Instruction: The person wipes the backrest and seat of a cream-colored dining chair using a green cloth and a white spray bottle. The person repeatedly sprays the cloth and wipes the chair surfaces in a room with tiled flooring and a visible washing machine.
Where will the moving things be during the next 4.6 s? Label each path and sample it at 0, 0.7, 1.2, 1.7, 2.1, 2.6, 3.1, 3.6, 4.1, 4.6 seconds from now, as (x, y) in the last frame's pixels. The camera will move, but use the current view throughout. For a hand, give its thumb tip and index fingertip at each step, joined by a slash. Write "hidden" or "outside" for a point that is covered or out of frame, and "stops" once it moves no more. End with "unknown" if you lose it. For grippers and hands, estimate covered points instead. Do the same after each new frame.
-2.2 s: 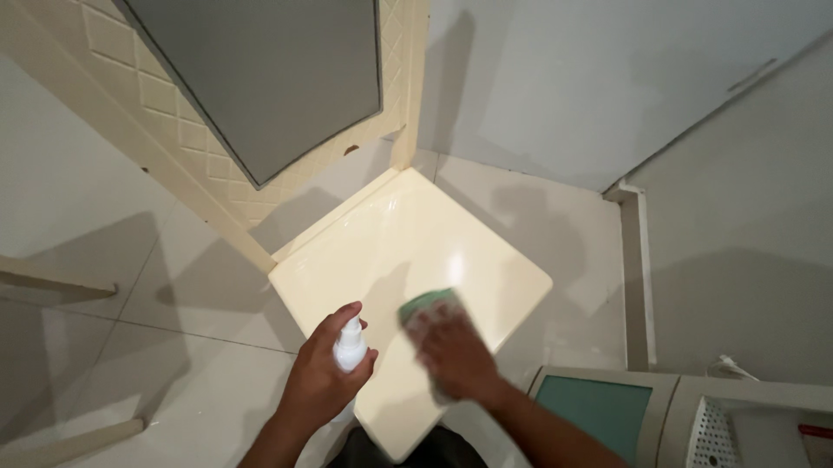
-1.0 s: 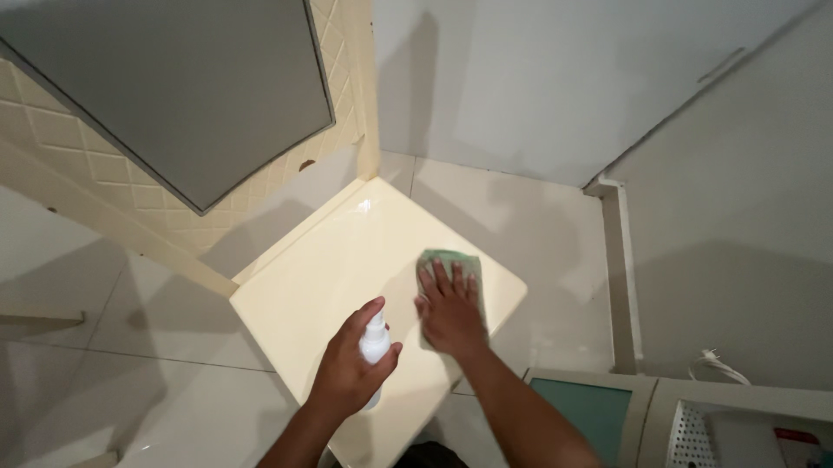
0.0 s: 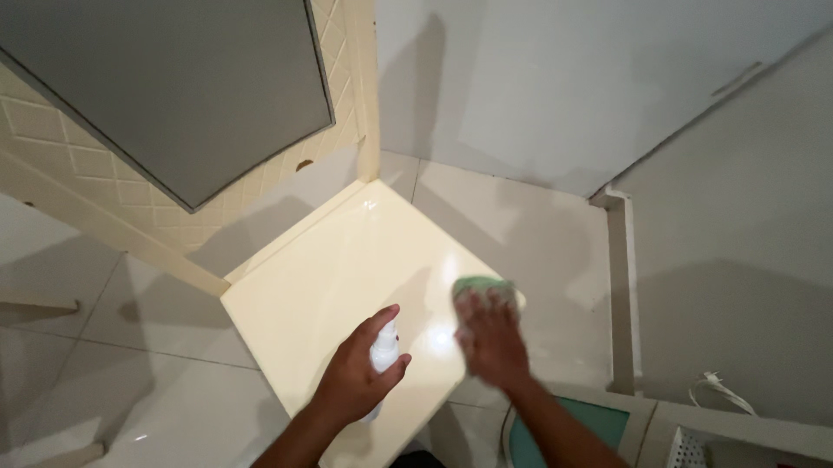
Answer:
white spray bottle: (383, 355) (349, 365) (288, 386) (245, 399) (199, 381) (186, 376) (193, 354) (226, 311) (265, 300) (299, 289)
green cloth: (485, 309) (442, 311) (383, 347) (353, 368) (313, 353) (268, 335) (265, 286) (289, 235) (343, 205) (371, 206)
left hand: (406, 360)/(394, 309) (375, 368)/(356, 318) (317, 385)/(290, 336) (277, 395)/(249, 347) (235, 375)/(190, 328) (221, 372)/(179, 325) (226, 349)/(181, 309) (257, 308)/(221, 268) (296, 299)/(263, 258) (325, 294)/(299, 250)
right hand: (454, 331)/(459, 294) (402, 338)/(410, 301) (354, 378)/(348, 341) (336, 405)/(319, 371) (295, 394)/(278, 359) (239, 378)/(227, 341) (247, 323)/(237, 285) (260, 271)/(263, 233) (324, 237)/(317, 206) (354, 227)/(349, 200)

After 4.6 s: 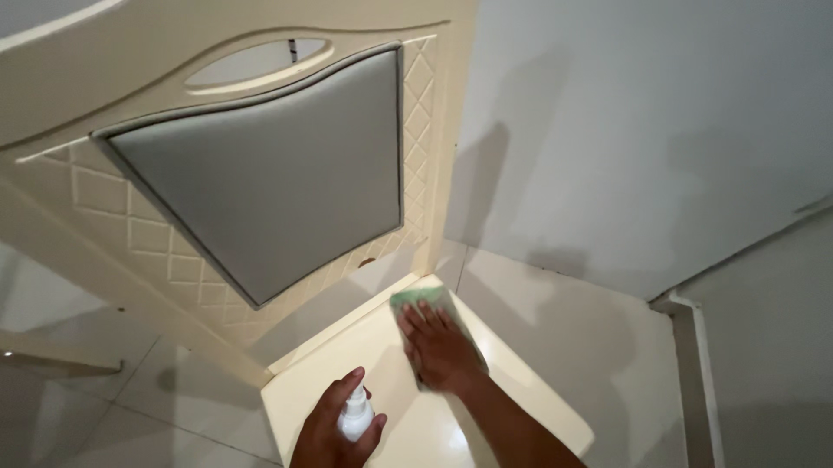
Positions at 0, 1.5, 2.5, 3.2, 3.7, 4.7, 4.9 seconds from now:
white spray bottle: (354, 419) (464, 463) (431, 446) outside outside outside outside
green cloth: (431, 324) (525, 434) (480, 386) (405, 400) (383, 380) (321, 390) (320, 452)
left hand: (379, 424)/(360, 374) outside/(477, 419) (455, 455)/(442, 399) outside/(350, 418) outside/(317, 441) outside/(264, 463) outside/(252, 467)
right hand: (413, 346)/(408, 314) (506, 467)/(500, 419) (446, 410)/(453, 373) (378, 444)/(379, 395) (352, 414)/(352, 373) (284, 436)/(293, 382) outside/(292, 441)

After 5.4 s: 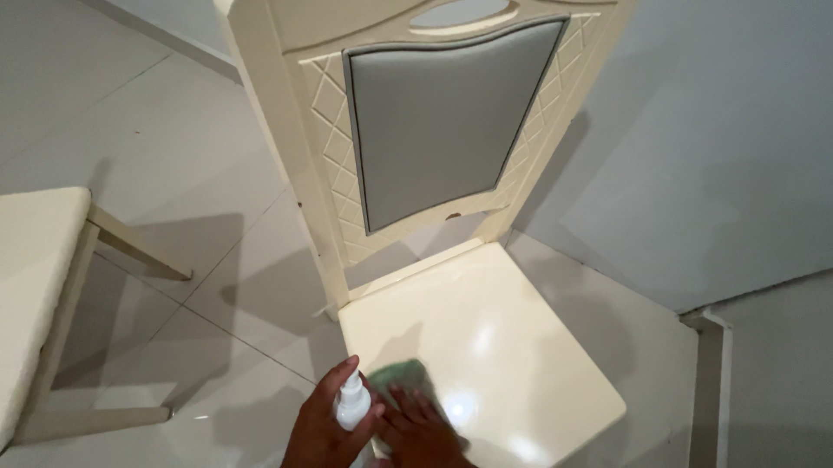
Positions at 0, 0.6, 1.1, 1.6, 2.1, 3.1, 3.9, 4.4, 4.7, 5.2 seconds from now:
white spray bottle: (351, 406) (372, 411) (389, 400) (421, 407) (462, 415) (494, 406) (484, 404) (447, 410) (423, 411) (385, 388)
green cloth: (410, 396) (439, 438) (437, 451) (475, 420) (495, 368) (581, 358) (496, 367) (484, 361) (476, 404) (451, 354)
left hand: (379, 412)/(355, 360) (401, 421)/(378, 365) (416, 411)/(395, 356) (445, 416)/(427, 362) (486, 428)/(473, 371) (518, 421)/(504, 366) (504, 413)/(493, 362) (471, 421)/(458, 367) (446, 421)/(433, 369) (406, 402)/(390, 336)
right hand: (370, 462)/(369, 405) outside/(401, 444) outside/(396, 459) outside/(452, 429) (467, 401)/(472, 357) (549, 361)/(567, 330) (474, 413)/(467, 369) (460, 382)/(459, 351) (504, 382)/(476, 371) (519, 329)/(450, 311)

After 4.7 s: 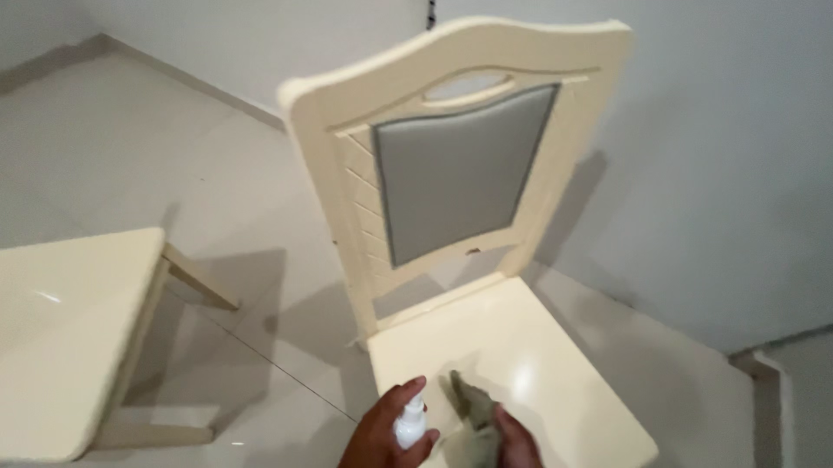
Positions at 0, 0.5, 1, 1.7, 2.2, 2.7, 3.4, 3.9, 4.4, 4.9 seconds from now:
white spray bottle: (409, 428) (369, 403) (364, 405) (378, 412) (331, 329) (275, 263) (300, 278) (287, 280) (264, 276) (261, 267)
green cloth: (472, 426) (438, 372) (420, 381) (433, 386) (404, 279) (311, 123) (397, 118) (388, 122) (382, 109) (382, 107)
left hand: (432, 439)/(419, 387) (389, 417)/(375, 353) (386, 417)/(371, 358) (398, 422)/(387, 366) (357, 333)/(328, 290) (311, 259)/(264, 200) (333, 283)/(292, 208) (325, 277)/(276, 205) (297, 265)/(248, 197) (299, 264)/(248, 197)
right hand: (499, 405)/(473, 393) (502, 348)/(437, 331) (486, 350)/(414, 332) (488, 359)/(429, 346) (441, 270)/(407, 235) (255, 172)/(265, 103) (337, 157)/(357, 99) (329, 164)/(345, 109) (317, 146)/(342, 89) (325, 150)/(340, 93)

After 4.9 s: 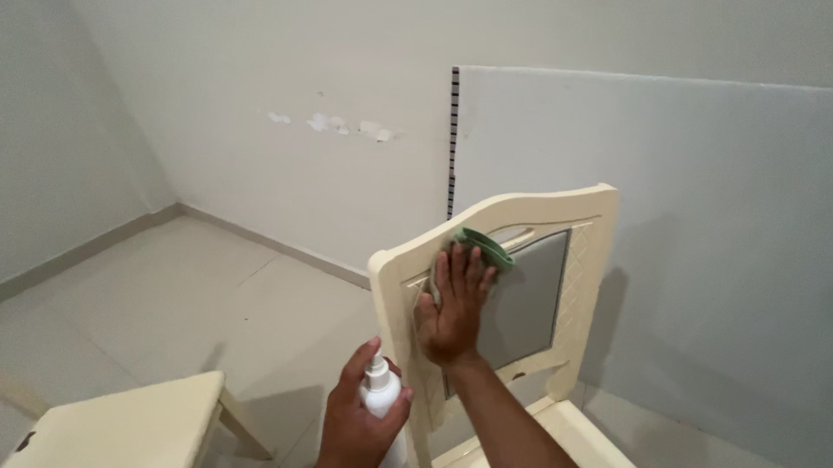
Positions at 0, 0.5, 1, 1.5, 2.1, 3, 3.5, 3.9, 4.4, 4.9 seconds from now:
white spray bottle: (381, 396) (409, 398) (409, 401) (404, 392) (398, 405) (406, 426) (417, 428) (447, 397) (473, 367) (496, 352)
green cloth: (469, 266) (483, 269) (439, 265) (423, 274) (421, 318) (414, 372) (434, 334) (492, 256) (527, 226) (551, 234)
left hand: (409, 393)/(375, 338) (433, 394)/(397, 345) (430, 394)/(388, 349) (427, 377)/(390, 326) (420, 387)/(381, 335) (427, 411)/(390, 356) (440, 416)/(404, 361) (473, 392)/(442, 332) (498, 359)/(468, 301) (522, 348)/(494, 292)
right hand: (425, 299)/(438, 259) (437, 305)/(449, 265) (406, 305)/(407, 265) (392, 316)/(390, 276) (396, 354)/(387, 320) (376, 403)/(380, 361) (408, 368)/(414, 332) (451, 295)/(465, 256) (480, 253)/(497, 215) (508, 261)/(522, 225)

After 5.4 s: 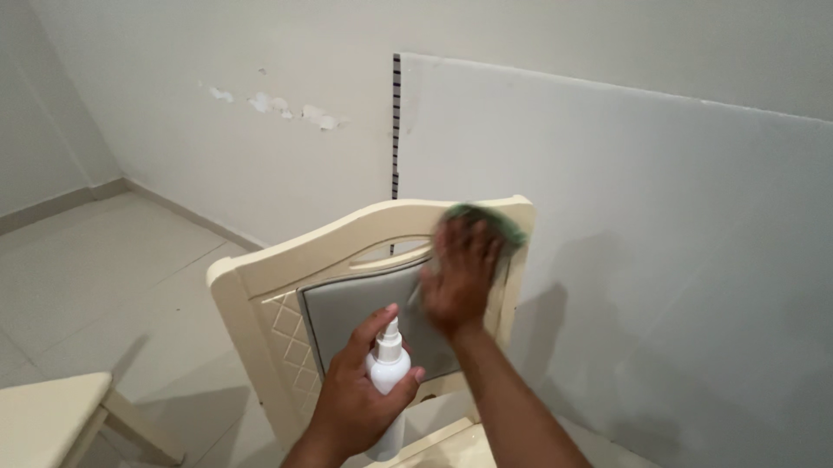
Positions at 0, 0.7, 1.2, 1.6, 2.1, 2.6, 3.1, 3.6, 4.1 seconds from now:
white spray bottle: (388, 381) (412, 363) (414, 371) (405, 388) (396, 402) (394, 409) (381, 414) (383, 427) (370, 434)
green cloth: (474, 242) (505, 260) (503, 276) (472, 339) (459, 358) (457, 350) (428, 360) (451, 379) (438, 384)
left hand: (419, 375)/(394, 307) (443, 363)/(420, 297) (443, 369)/(421, 305) (434, 383)/(411, 319) (424, 400)/(400, 337) (421, 407)/(396, 344) (408, 410)/(382, 350) (412, 422)/(387, 360) (397, 426)/(373, 364)
right hand: (429, 268)/(443, 230) (461, 278)/(479, 243) (463, 295)/(479, 262) (439, 357)/(448, 324) (423, 374)/(433, 342) (416, 363)/(426, 328) (387, 381)/(399, 345) (413, 393)/(426, 367) (403, 400)/(433, 366)

